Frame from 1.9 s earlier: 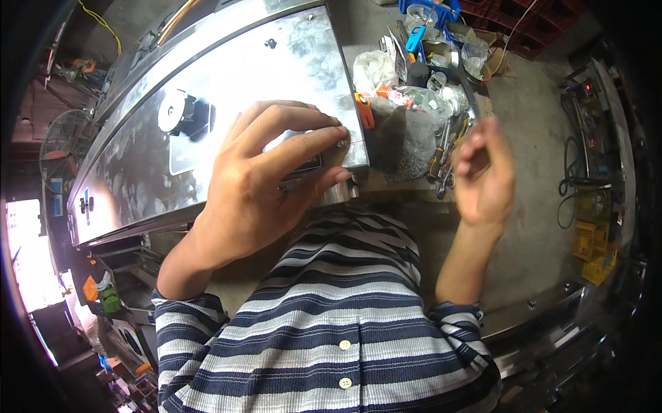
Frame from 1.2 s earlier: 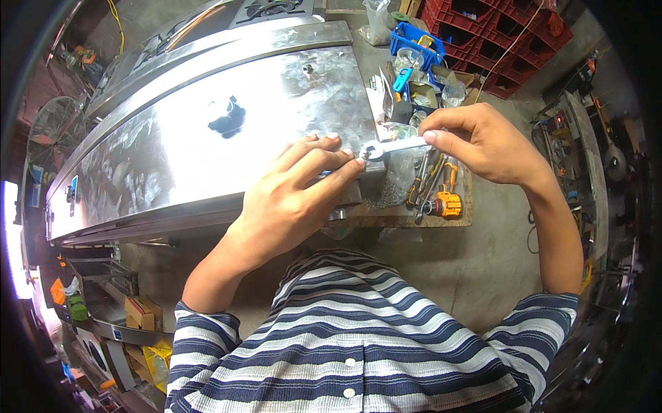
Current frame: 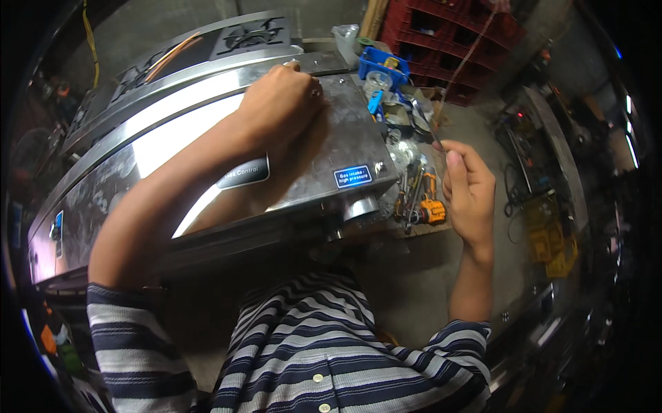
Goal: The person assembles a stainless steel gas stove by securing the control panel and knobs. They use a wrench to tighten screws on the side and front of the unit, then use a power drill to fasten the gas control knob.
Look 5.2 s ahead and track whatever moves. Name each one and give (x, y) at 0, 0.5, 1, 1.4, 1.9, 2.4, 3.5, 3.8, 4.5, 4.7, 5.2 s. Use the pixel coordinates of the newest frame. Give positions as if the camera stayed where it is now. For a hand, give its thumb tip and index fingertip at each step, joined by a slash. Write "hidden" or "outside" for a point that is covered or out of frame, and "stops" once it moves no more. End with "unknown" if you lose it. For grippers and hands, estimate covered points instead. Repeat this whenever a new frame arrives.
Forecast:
silver combination wrench: (431, 129) (396, 90) (380, 90) (379, 80) (383, 71) (381, 83) (356, 102) (360, 105) (305, 102) (289, 94) (288, 74)
left hand: (318, 97)/(305, 99) (332, 83)/(326, 82) (324, 86)/(320, 82) (320, 92)/(324, 86) (318, 94)/(323, 72) (318, 96)/(317, 90) (314, 88)/(331, 86) (319, 82)/(335, 87) (360, 78)/(345, 86) (361, 76)/(349, 87) (365, 22)/(355, 24)
right hand: (449, 154)/(435, 146) (414, 99)/(400, 101) (392, 94)/(381, 97) (392, 84)/(384, 82) (397, 74)/(388, 75) (390, 86)/(383, 85) (377, 137)/(362, 105) (374, 136)/(362, 113) (303, 117)/(293, 110) (279, 109)/(288, 97) (275, 79)/(284, 75)

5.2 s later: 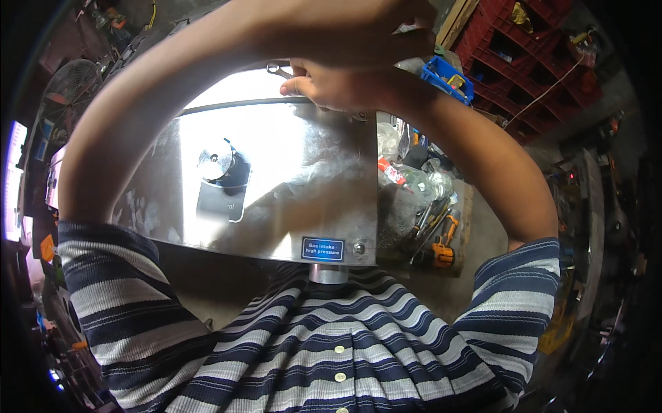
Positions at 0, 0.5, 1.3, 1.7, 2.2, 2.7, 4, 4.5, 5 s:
silver combination wrench: (305, 83) (346, 72) hidden hidden hidden hidden hidden hidden hidden
small steel hex bolt: (358, 117) (358, 108) hidden hidden hidden (318, 170) (318, 170) (318, 170) (328, 144)
left hand: (407, 40)/(398, 37) (335, 152)/(332, 129) (323, 198)/(315, 156) (337, 159)/(336, 131) (387, 223)/(376, 199) (394, 229)/(372, 215) (388, 231)/(377, 203) (397, 196)/(386, 175) (335, 153)/(322, 137)
right hand: (286, 89)/(302, 82) (310, 44)/(332, 53) (359, 191)/(362, 195) (357, 197)/(359, 199) (371, 161)/(371, 165) (362, 192)/(359, 197) (372, 162)/(370, 158) (356, 188)/(358, 190) (363, 185)/(361, 185)

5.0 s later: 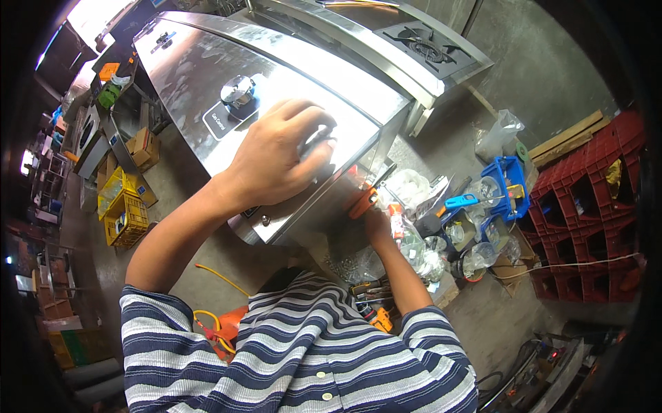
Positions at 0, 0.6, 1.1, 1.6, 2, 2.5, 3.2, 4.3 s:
small steel hex bolt: (335, 142) (363, 125) (369, 131) (318, 147) hidden hidden hidden hidden
left hand: (325, 145)/(326, 127) (345, 164)/(341, 115) (327, 184)/(353, 114) (332, 168)/(335, 128) (322, 183)/(313, 148) (318, 179)/(308, 142) (288, 187)/(291, 161) (314, 160)/(311, 123)
right hand: (369, 216)/(368, 216) (371, 126)/(363, 117) (379, 129)/(372, 127) (369, 137)/(363, 127) (371, 142)/(359, 132) (353, 136)/(342, 136) (385, 131)/(372, 134) (334, 138)/(324, 122)

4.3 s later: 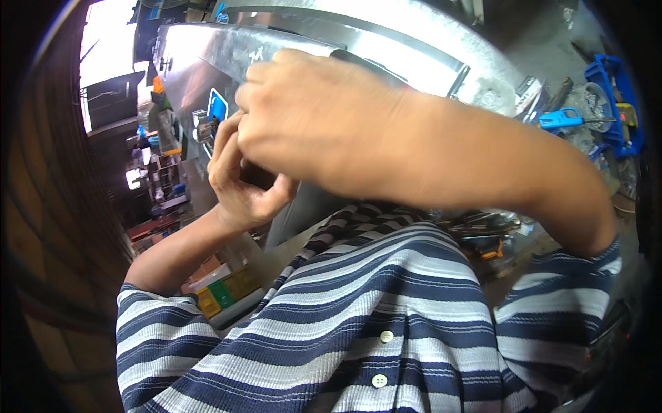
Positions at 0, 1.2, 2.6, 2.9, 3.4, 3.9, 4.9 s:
silver combination wrench: hidden (443, 235) (364, 217) (383, 127) (365, 149) (311, 189) (383, 122)
small steel hex bolt: hidden (290, 134) (293, 130) (301, 125) (288, 135) (280, 147) (295, 131)
left hand: (288, 172)/(270, 134) (294, 120)/(301, 119) (290, 123)/(308, 116) (290, 132)/(299, 126) (278, 130)/(294, 128) (280, 121)/(298, 124) (280, 127)/(299, 128)
right hand: (285, 155)/(269, 139) (462, 299)/(449, 254) (380, 261)/(380, 230) (427, 128)/(410, 131) (398, 153)/(378, 148) (303, 206)/(315, 201) (418, 85)/(406, 115)

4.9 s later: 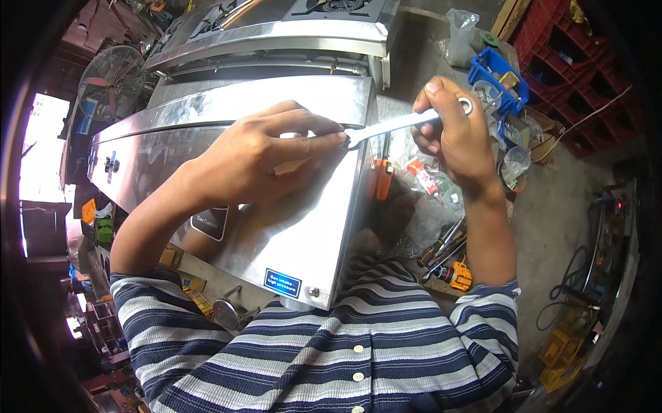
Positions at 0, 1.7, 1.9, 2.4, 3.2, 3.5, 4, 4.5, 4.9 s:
silver combination wrench: (405, 121) (356, 196) (431, 194) (438, 105) (413, 103) (424, 154) (393, 277) (414, 230) (414, 229)
small steel hex bolt: (346, 139) (344, 148) (347, 149) (350, 141) (350, 143) (350, 144) (326, 152) (330, 163) hidden
left hand: (305, 162)/(344, 141) (312, 140)/(358, 141) (310, 153)/(351, 145) (313, 177)/(336, 169) (296, 182)/(293, 168) (337, 153)/(332, 139) (310, 148)/(306, 138) (308, 163)/(312, 146) (325, 180)/(327, 162)
right hand: (427, 83)/(418, 110) (346, 227)/(360, 206) (450, 215)/(443, 206) (432, 123)/(432, 117) (403, 68)/(388, 120) (403, 121)/(384, 137) (344, 265)/(335, 233) (384, 245)/(356, 228) (383, 251)/(371, 230)

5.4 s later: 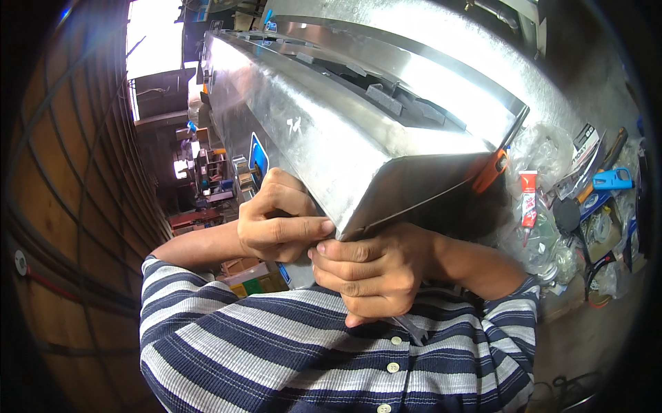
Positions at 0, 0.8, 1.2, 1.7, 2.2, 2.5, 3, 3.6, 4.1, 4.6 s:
silver combination wrench: (398, 318) (394, 329) (398, 328) (405, 322) (411, 319) (410, 324) (471, 315) (418, 280) (312, 345) (496, 353)
small steel hex bolt: hidden hidden hidden hidden hidden hidden (297, 223) (301, 234) (304, 243) (304, 243)
left hand: (322, 225)/(327, 225) (322, 237)/(313, 230) (314, 249)/(306, 228) (317, 250)/(301, 232) (318, 251)/(305, 226) (320, 248)/(310, 226) (322, 223)/(299, 208) (348, 206)/(336, 173) (328, 274)/(312, 263) (342, 289)/(359, 251)
right hand: (342, 317)/(353, 282) (332, 318)/(343, 289) (335, 315)/(346, 289) (342, 314)/(347, 291) (338, 312)/(343, 285) (342, 313)/(352, 286) (453, 244)/(425, 205) (393, 215)/(385, 186) (247, 231)/(273, 219) (515, 312)/(464, 265)

